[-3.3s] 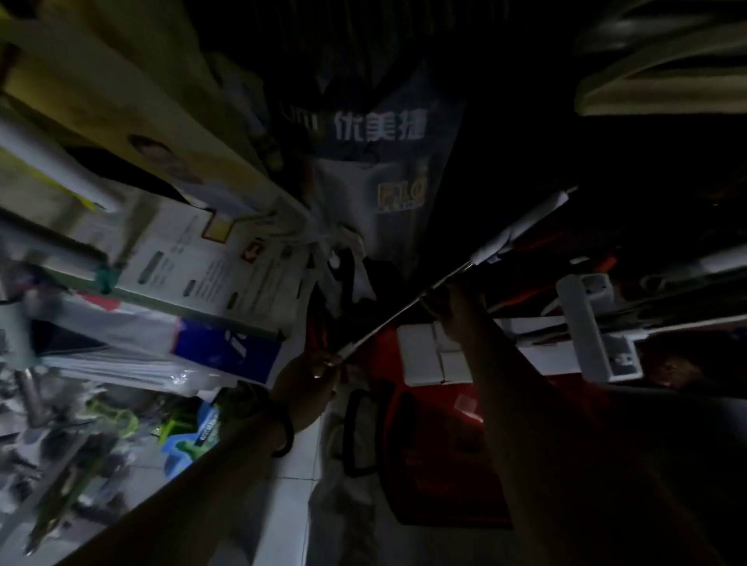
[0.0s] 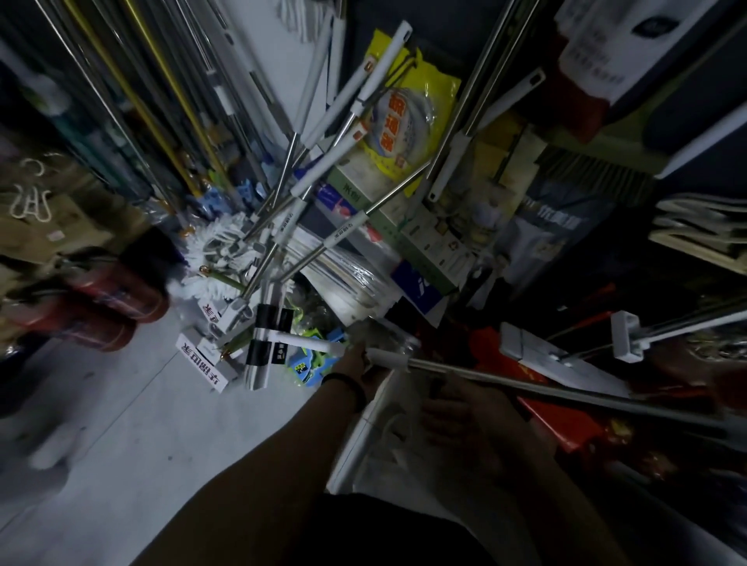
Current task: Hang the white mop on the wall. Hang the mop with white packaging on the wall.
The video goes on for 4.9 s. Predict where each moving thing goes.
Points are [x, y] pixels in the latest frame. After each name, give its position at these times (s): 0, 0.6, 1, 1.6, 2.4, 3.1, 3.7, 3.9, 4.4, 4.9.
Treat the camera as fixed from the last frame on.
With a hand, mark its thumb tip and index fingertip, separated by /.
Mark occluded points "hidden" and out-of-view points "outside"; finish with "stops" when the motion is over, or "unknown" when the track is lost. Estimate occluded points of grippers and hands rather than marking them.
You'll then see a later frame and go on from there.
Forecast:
white flat mop with black bands: [449, 370] [413, 260] [472, 159] outside hidden hidden outside outside outside hidden
left hand: [367, 342]/[377, 349] [412, 223]/[402, 233] [527, 68]/[498, 71] unknown
right hand: [445, 371]/[431, 384] [416, 259]/[419, 254] [493, 175]/[499, 135] unknown

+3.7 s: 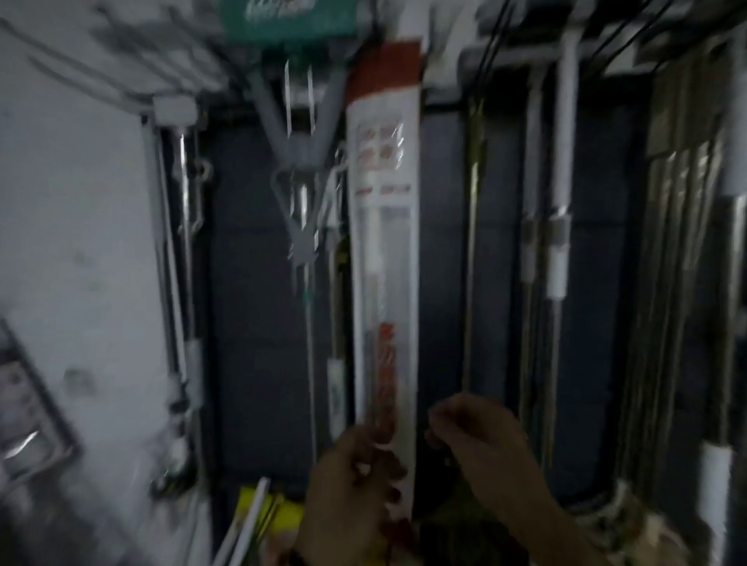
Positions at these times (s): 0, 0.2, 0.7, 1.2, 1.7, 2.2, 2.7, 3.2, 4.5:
sponge mop with white packaging: [251, 523] [251, 523] [251, 523] [251, 523] [251, 523] outside outside outside outside
left hand: [386, 464]/[394, 452] outside outside outside outside outside outside outside outside
right hand: [431, 422]/[427, 432] [337, 544]/[335, 562] outside outside outside outside outside outside outside

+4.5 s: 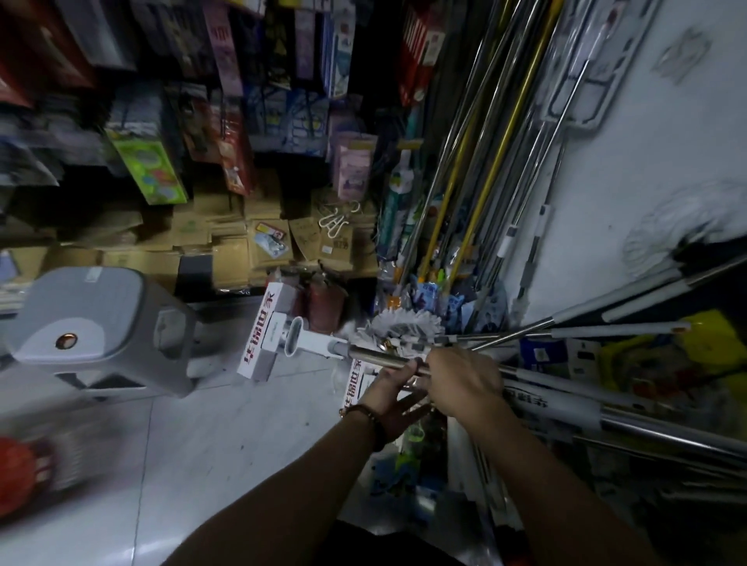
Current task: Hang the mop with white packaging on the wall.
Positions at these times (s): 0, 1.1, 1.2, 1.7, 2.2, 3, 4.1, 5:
sponge mop with white packaging: [484, 389] [423, 319] [436, 306] [651, 194] outside hidden outside outside
left hand: [422, 360]/[423, 369] [421, 199]/[421, 198] [448, 199]/[449, 191] outside outside unknown
right hand: [424, 374]/[431, 370] [438, 315]/[431, 309] [466, 273]/[461, 260] outside outside unknown

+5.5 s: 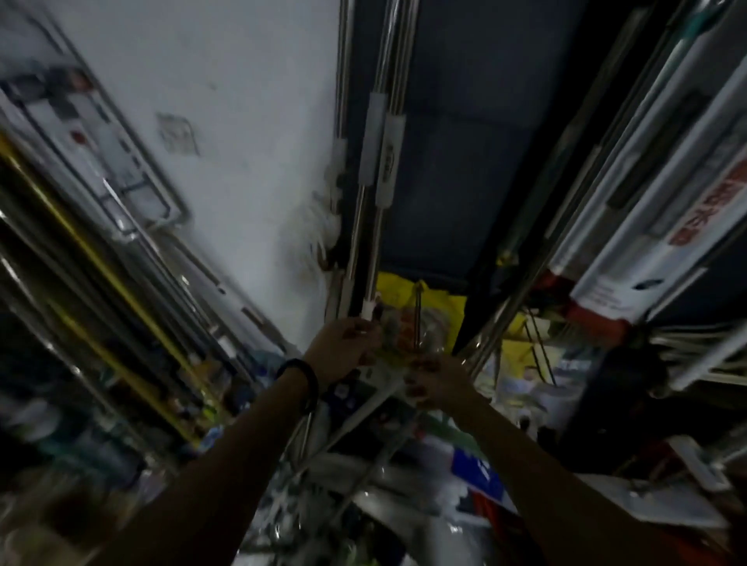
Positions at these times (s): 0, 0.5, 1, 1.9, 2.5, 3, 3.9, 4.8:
sponge mop with white packaging: [391, 449] [391, 449] [391, 449] [387, 429] [375, 507] [332, 528] [313, 467] [334, 495]
left hand: [376, 336]/[376, 338] [385, 456]/[385, 461] [408, 474]/[409, 472] [412, 512]/[413, 517] outside outside outside outside
right hand: [409, 378]/[410, 372] [430, 423]/[432, 429] [425, 389]/[425, 403] [400, 412]/[397, 418] outside/[343, 539] outside outside outside

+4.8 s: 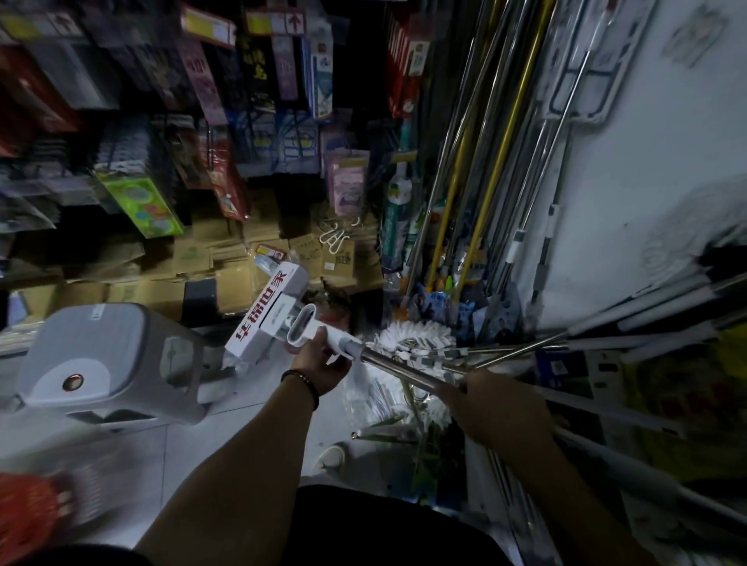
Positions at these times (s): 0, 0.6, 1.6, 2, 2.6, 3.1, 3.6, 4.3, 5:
sponge mop with white packaging: [490, 406] [427, 374] [577, 200] outside hidden hidden hidden outside outside
left hand: [328, 328]/[336, 338] [343, 250]/[342, 250] [694, 3]/outside unknown
right hand: [433, 378]/[465, 402] [421, 333]/[415, 340] outside unknown

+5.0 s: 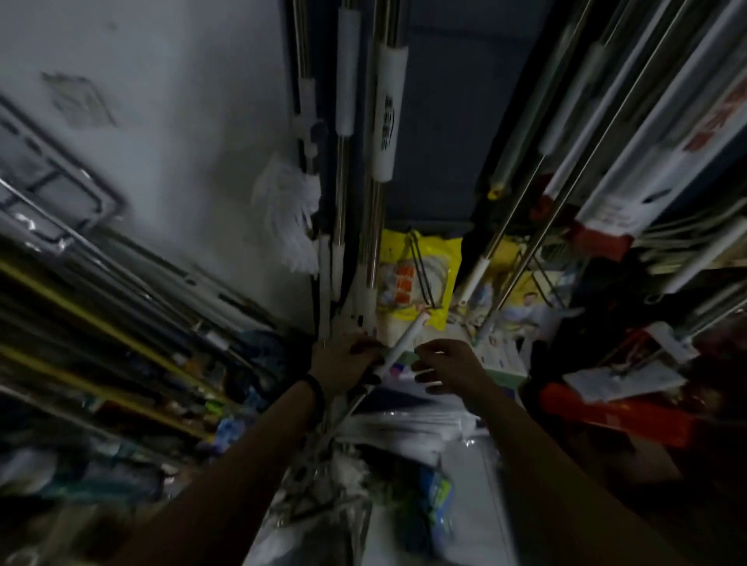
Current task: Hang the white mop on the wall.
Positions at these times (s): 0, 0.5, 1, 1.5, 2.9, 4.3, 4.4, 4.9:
white string mop with orange tip: [376, 376] [376, 376] [379, 388] [357, 447] [237, 416] outside outside outside
left hand: [376, 353]/[379, 356] [352, 441]/[355, 444] [388, 476]/[390, 476] [376, 498]/[376, 501] [218, 348]/[203, 302] unknown
right hand: [418, 353]/[417, 361] [420, 377]/[424, 383] [384, 355]/[382, 364] [337, 442]/[344, 451] [172, 297]/[191, 284] unknown

